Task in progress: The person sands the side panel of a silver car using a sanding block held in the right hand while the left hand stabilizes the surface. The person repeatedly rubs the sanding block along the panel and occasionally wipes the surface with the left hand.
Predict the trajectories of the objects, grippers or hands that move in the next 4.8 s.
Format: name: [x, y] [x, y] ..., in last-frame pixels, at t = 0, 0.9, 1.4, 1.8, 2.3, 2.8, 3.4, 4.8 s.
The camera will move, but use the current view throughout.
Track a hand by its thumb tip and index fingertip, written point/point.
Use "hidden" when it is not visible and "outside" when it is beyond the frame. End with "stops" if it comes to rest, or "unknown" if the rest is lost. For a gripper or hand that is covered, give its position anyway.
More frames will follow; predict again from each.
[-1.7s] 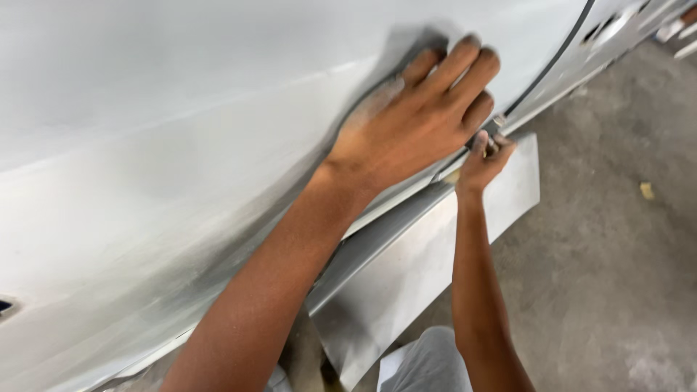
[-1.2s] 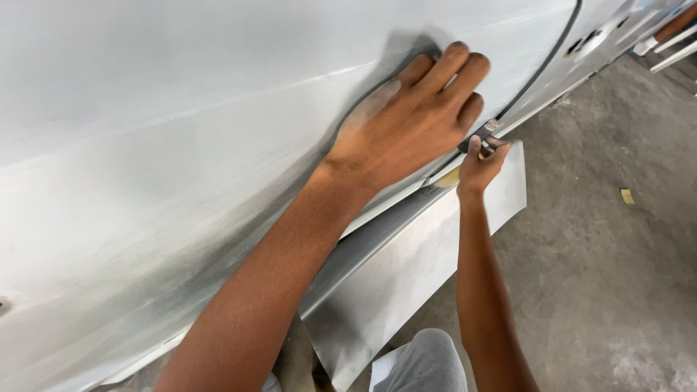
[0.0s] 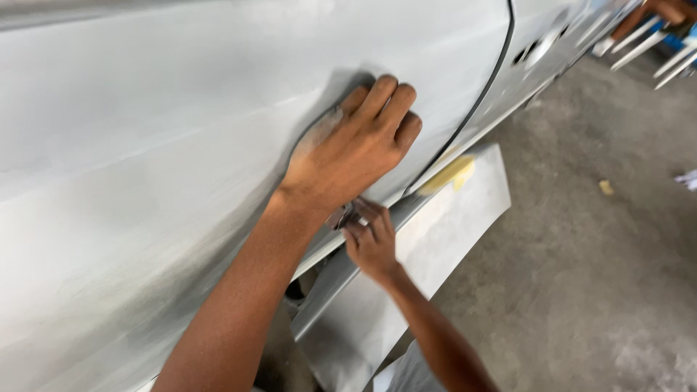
small sanding block wrapped in gray sandpaper: [345, 216] [373, 168] [305, 186] [375, 143] [373, 147] [391, 147] [372, 152] [372, 155]
left hand: [376, 120]/[381, 124] [344, 181]/[359, 175] [296, 213]/[314, 207] [368, 167]/[370, 163] [365, 174]/[368, 167] [391, 170]/[394, 162] [361, 181]/[369, 172] [373, 183]/[380, 173]
right hand: [356, 207]/[367, 192] [375, 193]/[399, 159] [354, 330]/[345, 301] [361, 328]/[353, 302] [361, 318]/[354, 291] [360, 328]/[353, 301] [358, 328]/[351, 304] [346, 335]/[335, 308]

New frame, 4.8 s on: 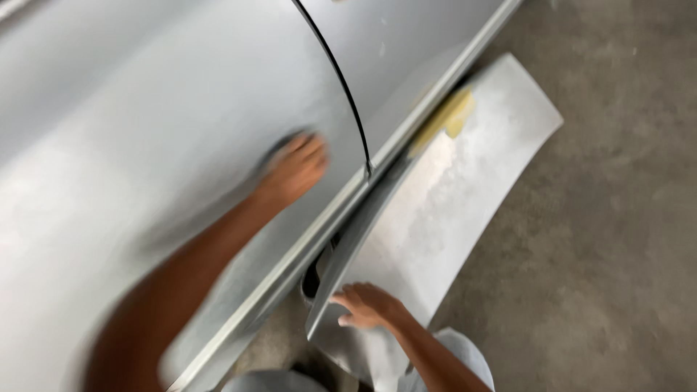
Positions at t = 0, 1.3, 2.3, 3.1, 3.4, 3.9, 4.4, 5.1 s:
small sanding block wrapped in gray sandpaper: [298, 140] [301, 139] [339, 116] [201, 239] [317, 97] [304, 113] [250, 164] [326, 85]
left hand: [312, 168]/[317, 155] [308, 170]/[314, 152] [340, 140]/[338, 136] [217, 254]/[224, 242] [323, 125]/[328, 116] [318, 141]/[325, 130] [269, 189]/[272, 175] [335, 109]/[337, 94]
right hand: [340, 323]/[330, 298] [344, 322]/[334, 296] [350, 321]/[344, 298] [352, 319]/[346, 293] [343, 322]/[337, 298] [345, 324]/[337, 301] [345, 332]/[337, 307] [350, 328]/[341, 304]

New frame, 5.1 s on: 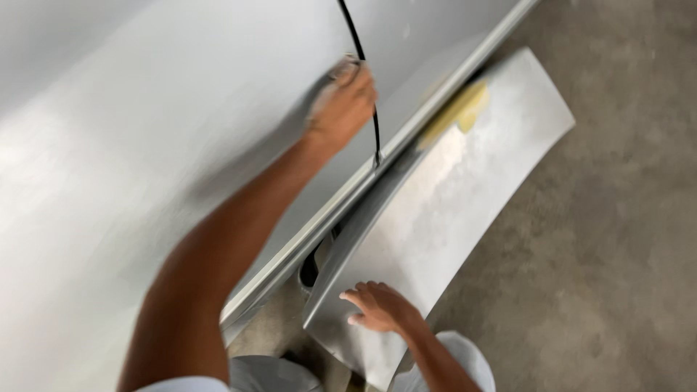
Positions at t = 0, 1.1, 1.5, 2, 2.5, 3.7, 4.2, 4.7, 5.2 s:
small sanding block wrapped in gray sandpaper: [345, 69] [342, 82] [237, 177] [213, 198] [235, 188] [186, 197] [205, 182] [282, 95] [306, 18]
left hand: [353, 94]/[356, 79] [349, 110]/[356, 94] [249, 204]/[262, 189] [237, 227]/[243, 210] [238, 220]/[250, 203] [191, 232]/[201, 217] [206, 205]/[223, 192] [275, 134]/[287, 122] [299, 64]/[317, 51]
right hand: [351, 321]/[343, 297] [337, 323]/[329, 297] [338, 326]/[334, 301] [340, 326]/[332, 297] [342, 323]/[335, 297] [335, 327]/[327, 301] [339, 327]/[332, 304] [334, 327]/[324, 302] [336, 326]/[325, 301]

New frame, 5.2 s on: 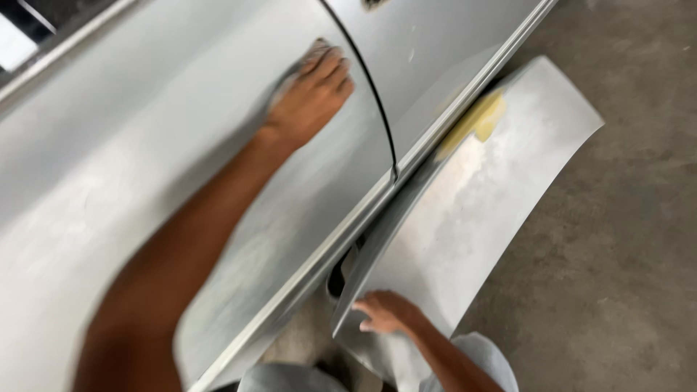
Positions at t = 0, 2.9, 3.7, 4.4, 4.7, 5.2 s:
small sanding block wrapped in gray sandpaper: [321, 53] [316, 58] [194, 199] [283, 174] [321, 128] [354, 112]
left hand: [317, 91]/[332, 79] [321, 74]/[328, 60] [210, 219]/[220, 207] [289, 198]/[299, 186] [325, 159]/[333, 147] [358, 141]/[367, 125]

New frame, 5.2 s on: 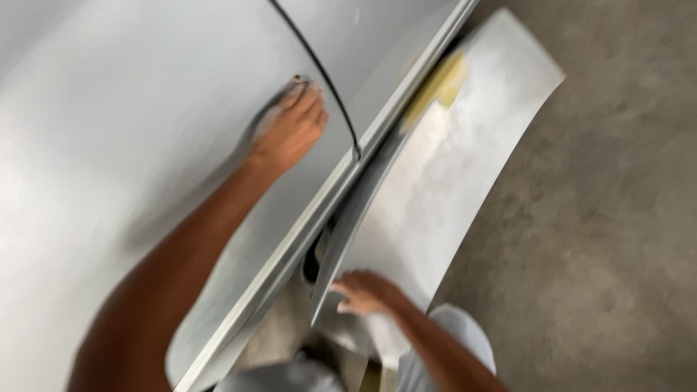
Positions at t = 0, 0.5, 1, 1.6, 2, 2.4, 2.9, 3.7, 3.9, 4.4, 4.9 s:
small sanding block wrapped in gray sandpaper: [301, 87] [300, 65] [285, 89] [308, 71] [209, 197] [219, 170] [275, 89] [190, 216] [289, 67] [236, 150] [185, 206]
left hand: [309, 120]/[317, 101] [310, 92]/[317, 73] [297, 121]/[296, 108] [312, 100]/[314, 91] [226, 217]/[238, 198] [231, 201]/[239, 183] [283, 125]/[289, 112] [207, 235]/[215, 218] [296, 95]/[299, 83] [249, 170]/[257, 151] [195, 229]/[208, 212]
right hand: [337, 311]/[330, 287] [344, 312]/[336, 287] [340, 315]/[333, 290] [337, 317]/[329, 293] [348, 314]/[342, 288] [357, 318]/[349, 293] [343, 323]/[333, 296] [346, 322]/[339, 297] [337, 327]/[330, 303] [340, 334]/[330, 308] [339, 326]/[330, 302]

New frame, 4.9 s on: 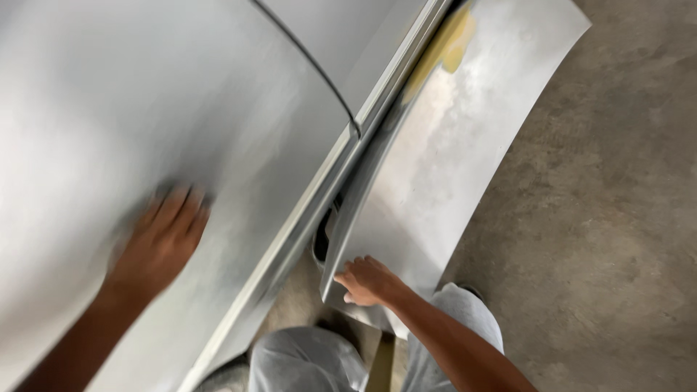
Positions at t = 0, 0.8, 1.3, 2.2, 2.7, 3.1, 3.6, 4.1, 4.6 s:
small sanding block wrapped in gray sandpaper: [182, 196] [252, 48] [292, 165] [269, 146] [263, 142] [303, 56] [319, 17] [310, 22] [302, 73]
left hand: [195, 218]/[205, 201] [262, 83]/[266, 67] [281, 182]/[288, 159] [379, 274]/[374, 260] [356, 248]/[349, 239] [344, 249]/[336, 235] [329, 248]/[322, 240] [321, 239]/[312, 231] [327, 240]/[321, 231]
right hand: [346, 302]/[337, 280] [340, 300]/[329, 278] [295, 182]/[291, 159] [268, 166]/[277, 161] [267, 163]/[269, 153] [297, 59]/[308, 53] [309, 21]/[330, 20] [299, 28]/[321, 16] [297, 94]/[315, 86]

